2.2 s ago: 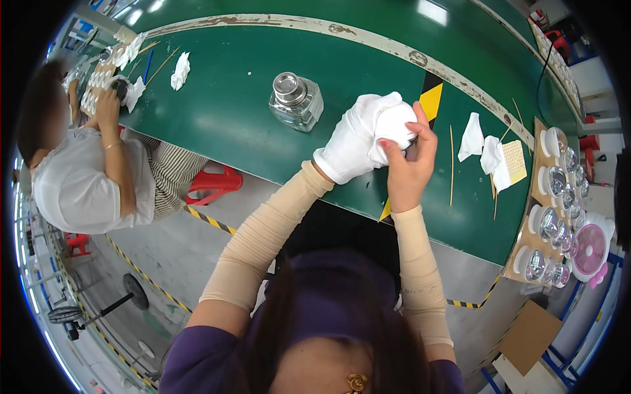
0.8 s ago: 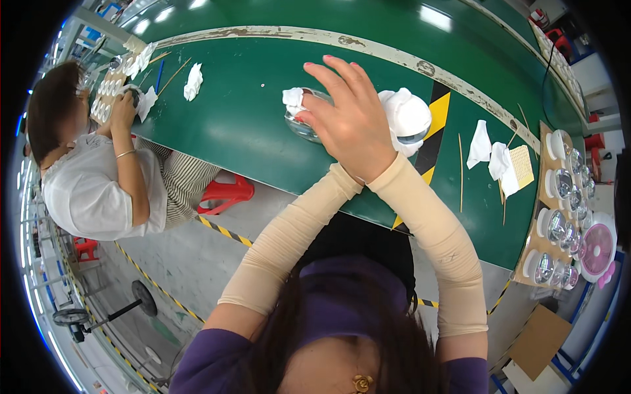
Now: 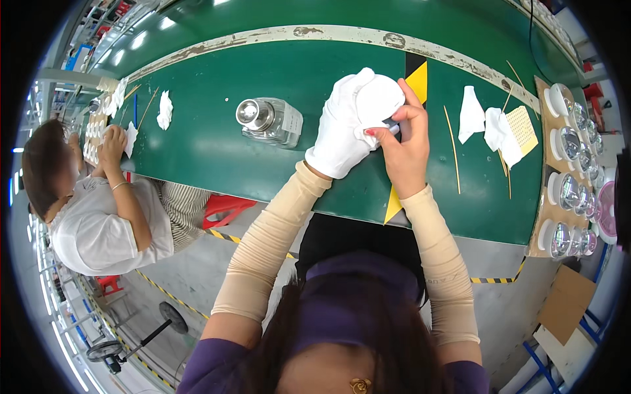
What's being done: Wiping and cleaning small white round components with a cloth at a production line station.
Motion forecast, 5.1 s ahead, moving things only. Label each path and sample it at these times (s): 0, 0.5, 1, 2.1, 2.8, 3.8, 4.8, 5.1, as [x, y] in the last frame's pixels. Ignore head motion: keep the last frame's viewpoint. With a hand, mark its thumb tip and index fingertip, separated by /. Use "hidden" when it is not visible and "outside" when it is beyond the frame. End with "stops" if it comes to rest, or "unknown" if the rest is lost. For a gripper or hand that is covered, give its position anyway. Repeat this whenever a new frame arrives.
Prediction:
glass globe with white base: [381, 102] [378, 98] [375, 96] [375, 109] [368, 110] [366, 111] [363, 116] [364, 116]
small white wiping cloth: [368, 136] [360, 124] [365, 121] [390, 79] [388, 119] [392, 95] [426, 154] [420, 142]
left hand: [388, 127]/[366, 77] [393, 126]/[366, 73] [389, 125]/[381, 82] [385, 132]/[384, 91] [389, 136]/[373, 90] [386, 142]/[359, 80] [383, 142]/[338, 88] [372, 146]/[327, 86]
right hand: [372, 126]/[391, 118] [365, 113]/[386, 79] [372, 109]/[381, 80] [387, 84]/[387, 85] [389, 109]/[387, 100] [391, 94]/[387, 97] [424, 151]/[418, 144] [398, 153]/[412, 114]

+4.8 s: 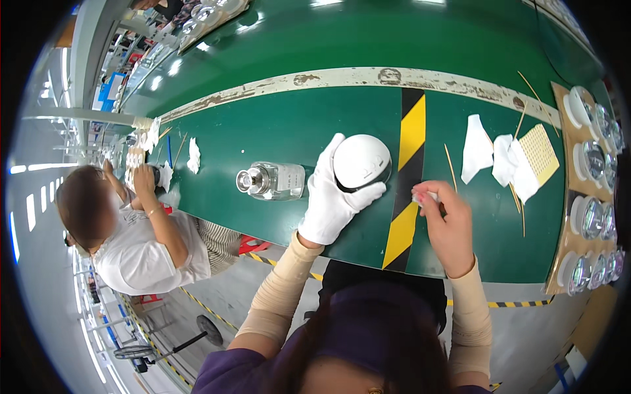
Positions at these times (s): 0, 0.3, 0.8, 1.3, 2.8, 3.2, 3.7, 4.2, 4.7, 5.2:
glass globe with white base: [362, 164] [365, 163] [375, 161] [388, 149] [386, 147] [381, 155] [378, 158] [377, 160] [382, 159] [383, 155]
small white wiping cloth: [425, 199] [420, 186] hidden hidden [413, 164] [408, 187] [400, 120] [251, 190] [246, 179] [252, 175]
left hand: [381, 189]/[337, 137] [376, 190]/[324, 138] [377, 184]/[334, 133] [370, 213]/[329, 176] [393, 180]/[359, 115] [392, 181]/[379, 132] [391, 185]/[364, 128] [384, 172]/[371, 124] [397, 191]/[361, 125] [370, 172]/[364, 129]
right hand: [423, 196]/[417, 189] [398, 198]/[411, 157] [369, 191]/[388, 130] [389, 171]/[397, 123] [399, 137]/[394, 134] [409, 176]/[407, 156] [391, 129]/[392, 114] [259, 186]/[244, 178] [254, 179]/[252, 174] [273, 177]/[263, 171]

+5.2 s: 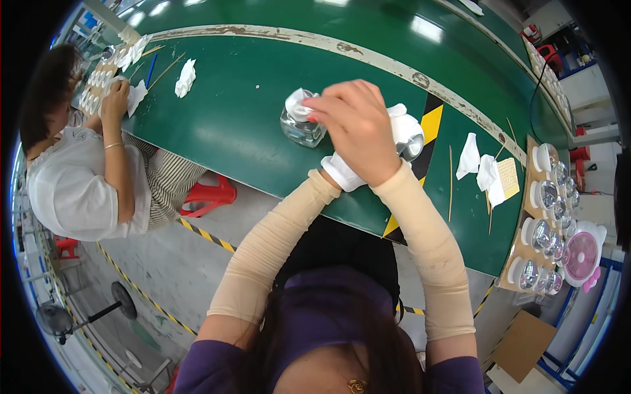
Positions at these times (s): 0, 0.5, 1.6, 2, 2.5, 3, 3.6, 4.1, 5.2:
glass globe with white base: [407, 138] [401, 142] [397, 141] [399, 140] [403, 140] [444, 137] [487, 156] [492, 154] [467, 47]
small white wiping cloth: [299, 105] [397, 153] [419, 116] [449, 148] [452, 158] [455, 168] [458, 178] [463, 182] hidden
white plastic ring stand: [382, 150] [382, 150] [382, 150] [382, 150] [393, 144] [400, 139] [396, 145] [398, 49] [343, 6]
left hand: [396, 148]/[396, 112] [404, 168]/[399, 116] [405, 168]/[394, 109] [383, 178]/[364, 115] [399, 157]/[386, 110] [399, 165]/[388, 136] [396, 178]/[395, 130] [409, 44]/[408, 35] outside
right hand: [319, 117]/[317, 106] [390, 147]/[404, 137] [411, 128]/[410, 131] [440, 146]/[444, 133] [387, 156]/[419, 118] [446, 131]/[444, 121] [481, 146]/[473, 133] [483, 160]/[481, 149] [452, 106]/[477, 75]

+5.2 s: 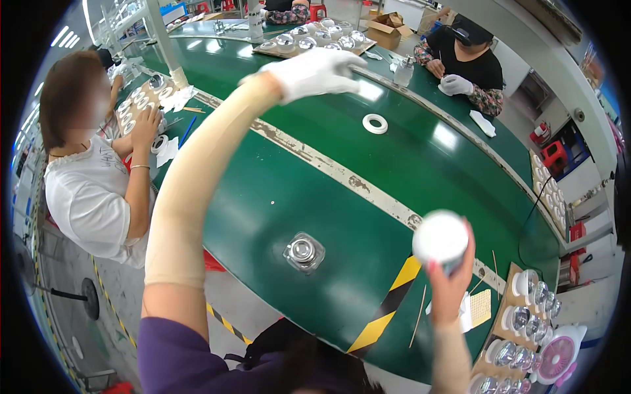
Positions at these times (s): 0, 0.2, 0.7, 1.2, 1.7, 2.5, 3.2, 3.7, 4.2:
glass globe with white base: [441, 241] [400, 127] [337, 91] [311, 88] [311, 88] [311, 88] [311, 88] [311, 88] hidden
small white wiping cloth: hidden hidden hidden [381, 106] [381, 269] [381, 269] [381, 269] hidden hidden
left hand: [359, 89]/[362, 66] [244, 172]/[238, 150] [248, 245]/[246, 233] [248, 244]/[247, 234] [253, 229]/[251, 222] [253, 247]/[242, 254] [181, 326]/[187, 326] [134, 377]/[135, 379] [98, 300]/[103, 303]
right hand: [428, 265]/[463, 231] [406, 140]/[431, 120] [350, 106]/[378, 92] [370, 93]/[389, 93] [400, 259]/[405, 242] [383, 357]/[375, 357] [310, 343]/[311, 337] [127, 291]/[134, 294] [77, 254]/[82, 257]

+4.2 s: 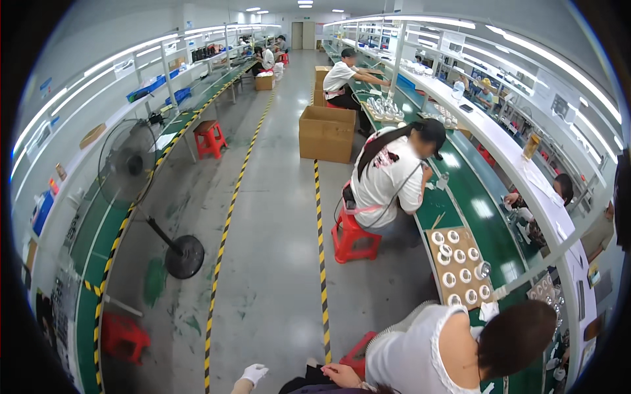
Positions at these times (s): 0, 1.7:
left hand: [264, 369]/[261, 367] [308, 135]/[309, 137]
right hand: [323, 369]/[322, 368] [321, 177]/[320, 181]

